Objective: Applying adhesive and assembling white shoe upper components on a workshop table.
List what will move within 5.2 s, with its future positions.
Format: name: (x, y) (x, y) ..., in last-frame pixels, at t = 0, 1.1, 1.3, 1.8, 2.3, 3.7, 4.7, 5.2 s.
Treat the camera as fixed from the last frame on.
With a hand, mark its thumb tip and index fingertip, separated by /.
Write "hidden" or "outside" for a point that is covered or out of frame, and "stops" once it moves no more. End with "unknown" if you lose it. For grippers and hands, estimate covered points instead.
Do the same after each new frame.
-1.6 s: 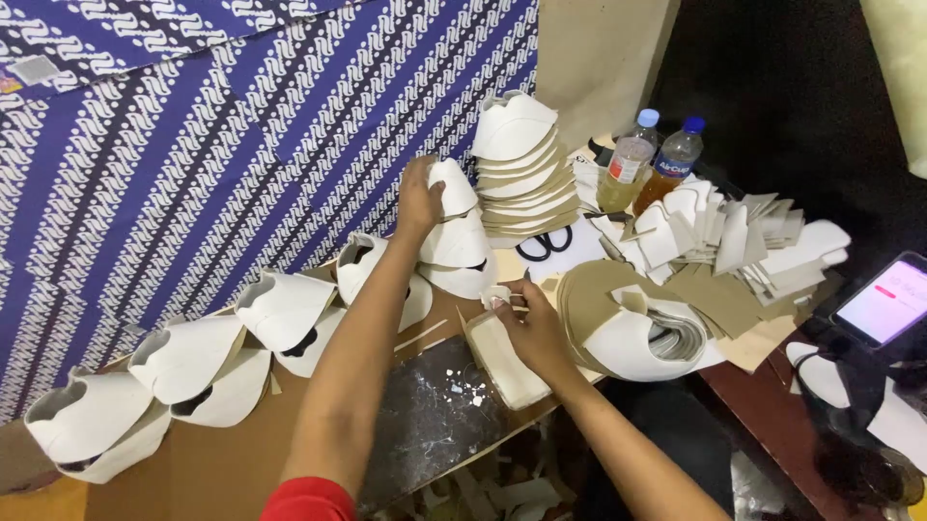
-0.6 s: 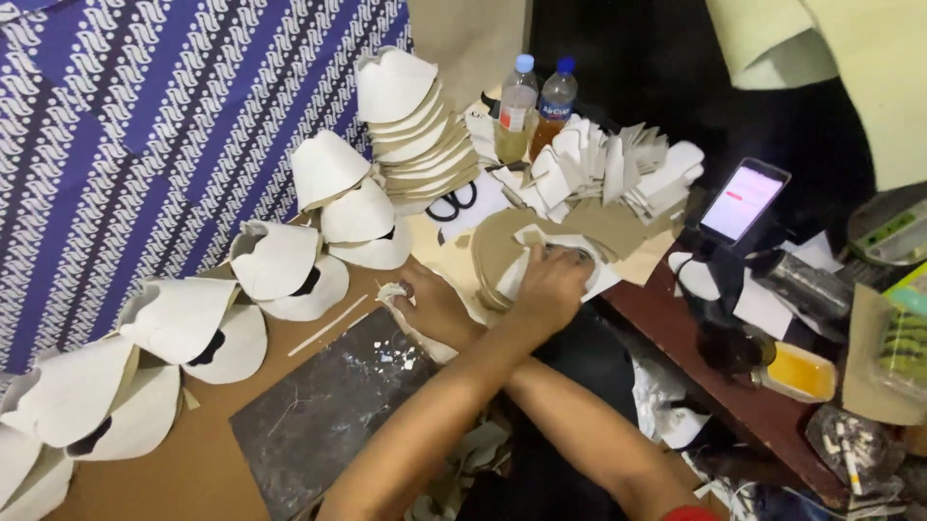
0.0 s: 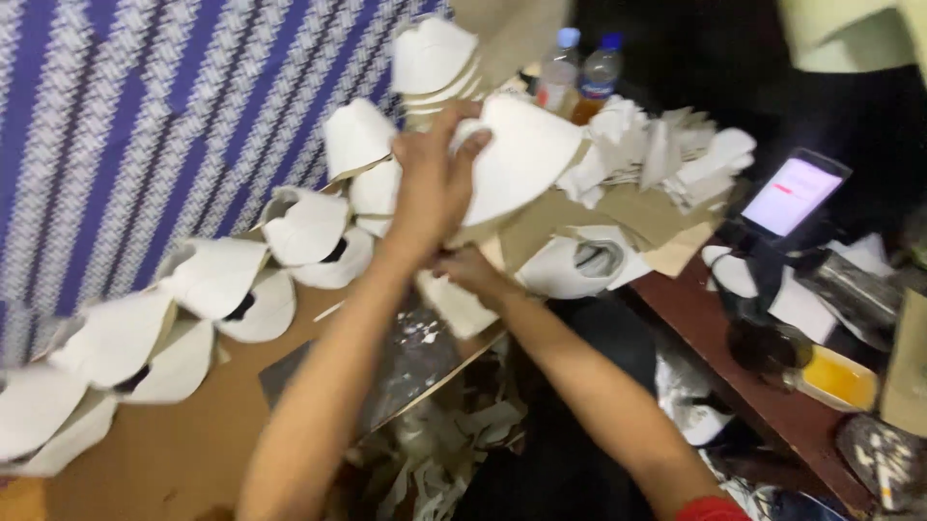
white shoe upper with tan lining: (514, 159) (306, 361) (300, 379) (347, 403) (335, 400) (328, 387) (334, 387) (335, 385)
small whitish glue sponge: hidden (344, 316) (346, 366) (394, 362) (365, 394) (407, 297) (446, 300) (448, 324)
left hand: (483, 139)/(476, 121) (292, 382)/(290, 351) (288, 384)/(292, 359) (347, 381)/(334, 376) (303, 375)/(272, 371) (360, 391)/(339, 355) (370, 413)/(330, 361) (359, 415)/(325, 362)
right hand: (428, 265)/(432, 271) (335, 325)/(321, 304) (346, 375)/(333, 352) (392, 372)/(402, 359) (368, 403)/(372, 387) (412, 306)/(409, 285) (451, 310)/(453, 297) (450, 332)/(452, 322)

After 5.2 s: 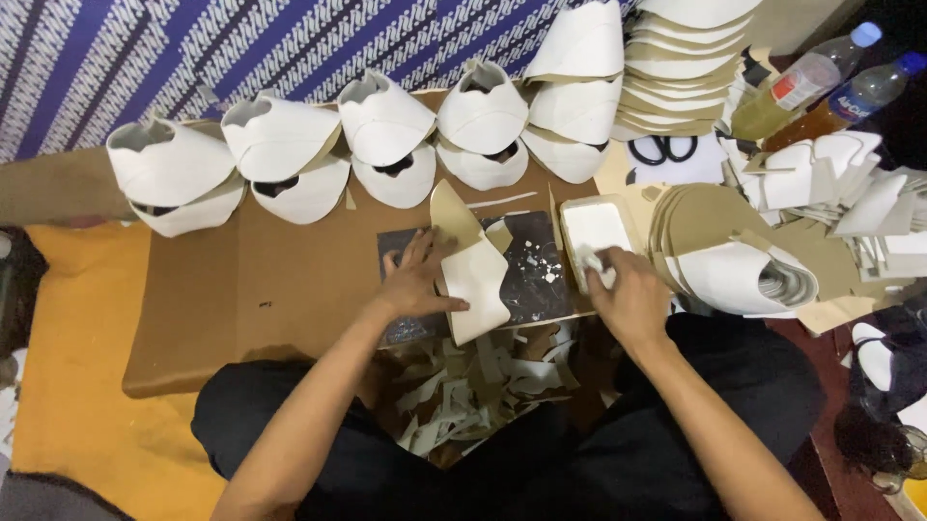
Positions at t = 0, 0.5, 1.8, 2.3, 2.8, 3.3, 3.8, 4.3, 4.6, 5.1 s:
small whitish glue sponge: (595, 265) (491, 237) (493, 254) (493, 267) (485, 243) (491, 233) (514, 259) (616, 216) (604, 221) (632, 267)
right hand: (594, 273)/(599, 264) (491, 248)/(495, 239) (496, 252)/(490, 258) (501, 272)/(490, 269) (488, 240)/(484, 239) (494, 238)/(498, 232) (519, 264)/(517, 253) (618, 228)/(616, 214) (607, 232)/(608, 224) (635, 279)/(633, 265)

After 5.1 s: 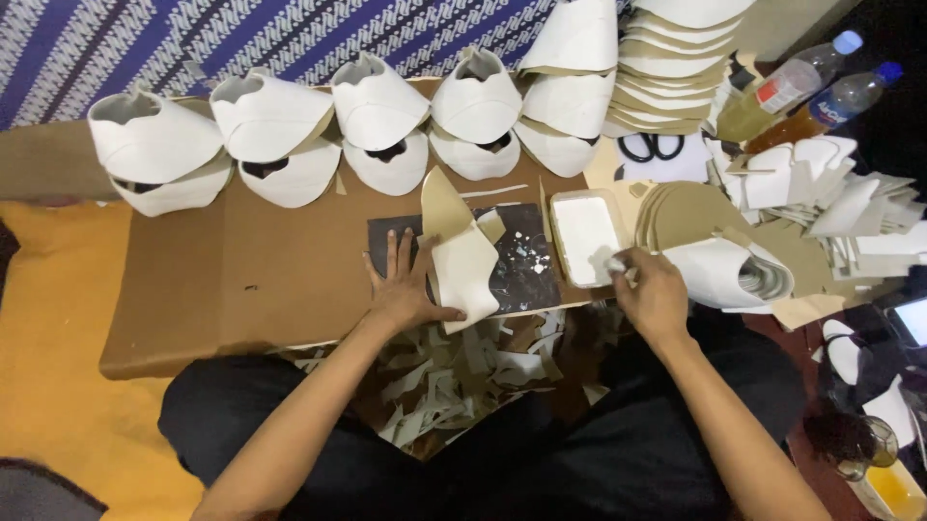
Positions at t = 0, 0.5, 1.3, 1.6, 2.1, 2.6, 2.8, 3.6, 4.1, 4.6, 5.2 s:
white shoe upper with tan lining: (459, 256) (450, 251) (457, 256) (452, 254) (458, 258) (457, 259) (458, 259) (458, 251) (453, 257) (450, 237) (457, 229)
small whitish glue sponge: (617, 266) (448, 262) (482, 301) (457, 276) (502, 299) (489, 274) (496, 245) (459, 296) (455, 250) (454, 240) (444, 253)
right hand: (620, 278)/(619, 264) (456, 266)/(446, 260) (481, 289)/(481, 299) (461, 272)/(458, 281) (506, 306)/(501, 296) (485, 276)/(484, 268) (496, 245)/(500, 242) (462, 297)/(455, 291) (457, 252)/(457, 243) (458, 245)/(460, 236) (446, 257)/(445, 245)

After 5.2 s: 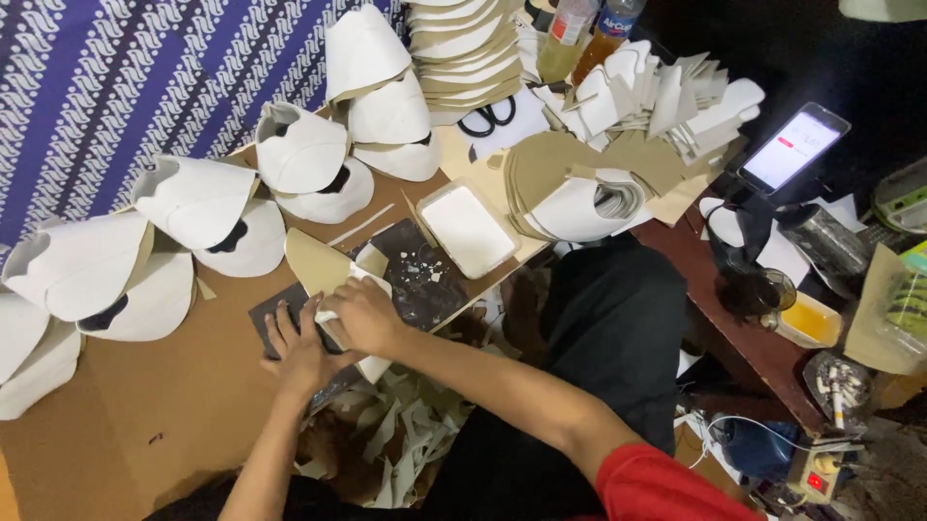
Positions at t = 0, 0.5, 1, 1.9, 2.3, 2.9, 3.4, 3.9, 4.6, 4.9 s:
white shoe upper with tan lining: (333, 287) (344, 318) stops
small whitish glue sponge: (326, 317) (309, 317) (323, 323) (395, 342) (388, 309) (346, 277) (318, 316) (339, 347) (357, 295) (377, 323)
right hand: (329, 320)/(324, 308) (327, 317)/(313, 313) (326, 318)/(324, 322) (395, 348)/(392, 336) (383, 308)/(382, 301) (347, 285)/(347, 274) (322, 321)/(320, 313) (341, 347)/(340, 346) (365, 292)/(353, 296) (386, 326)/(377, 319)

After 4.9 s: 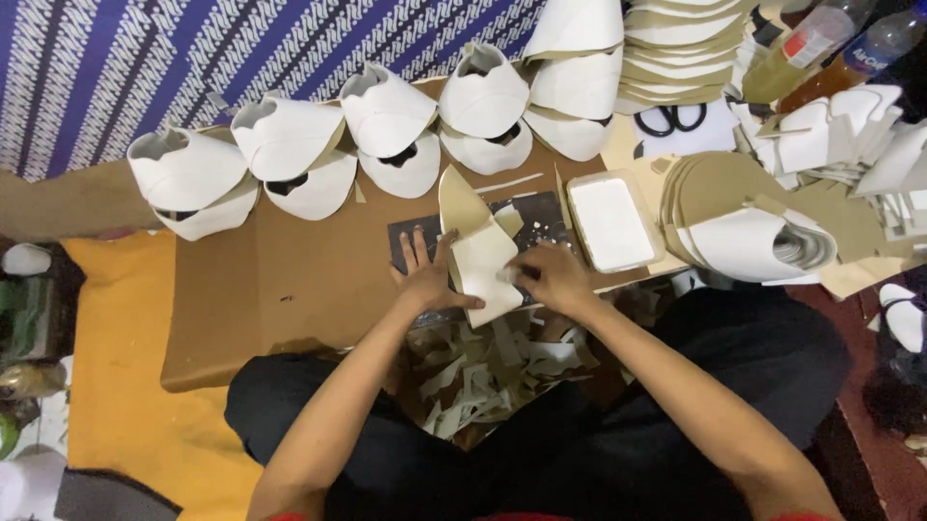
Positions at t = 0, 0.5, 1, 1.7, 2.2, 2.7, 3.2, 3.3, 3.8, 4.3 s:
white shoe upper with tan lining: (479, 250) (478, 253) (479, 252) (478, 251) (478, 253) (477, 251) (480, 233) (480, 233) (485, 211) (470, 204)
small whitish glue sponge: (510, 274) (520, 230) (510, 246) (501, 277) (527, 296) (526, 293) (514, 269) (518, 263) (545, 235) (498, 265)
left hand: (485, 305)/(451, 233) (484, 309)/(451, 236) (485, 307)/(451, 236) (482, 305)/(448, 235) (483, 308)/(448, 236) (493, 326)/(445, 302) (493, 273)/(449, 235) (495, 263)/(447, 212) (495, 222)/(479, 204) (474, 216)/(442, 185)
right hand: (518, 279)/(511, 270) (518, 233)/(520, 224) (520, 246)/(509, 243) (514, 274)/(500, 274) (539, 294)/(529, 291) (534, 301)/(530, 282) (519, 280)/(513, 262) (522, 273)/(516, 255) (542, 240)/(535, 223) (506, 273)/(494, 254)

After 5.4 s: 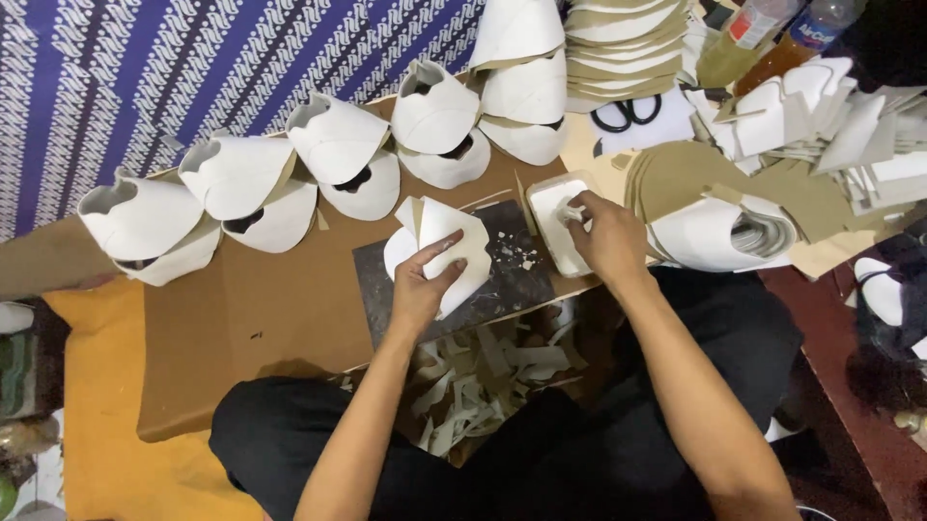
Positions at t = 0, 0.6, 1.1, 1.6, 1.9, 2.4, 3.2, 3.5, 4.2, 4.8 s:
white shoe upper with tan lining: (440, 253) (439, 259) (442, 257) (437, 261) (435, 259) (436, 260) (456, 296) (464, 289) (474, 285) (457, 289)
small whitish glue sponge: (569, 213) (580, 223) (546, 235) (494, 258) (492, 290) (497, 255) (481, 288) (489, 284) (489, 271) (482, 291)
left hand: (467, 263)/(459, 237) (472, 276)/(466, 249) (477, 271)/(472, 250) (473, 273)/(473, 253) (467, 272)/(469, 253) (470, 273)/(469, 250) (436, 260)/(403, 219) (463, 248)/(420, 213) (458, 256)/(420, 211) (449, 263)/(399, 270)
right hand: (575, 226)/(572, 209) (579, 232)/(583, 222) (553, 248)/(562, 233) (495, 261)/(492, 245) (497, 286)/(488, 282) (498, 260)/(501, 251) (484, 293)/(479, 269) (494, 284)/(499, 268) (490, 276)/(494, 257) (487, 293)/(478, 278)

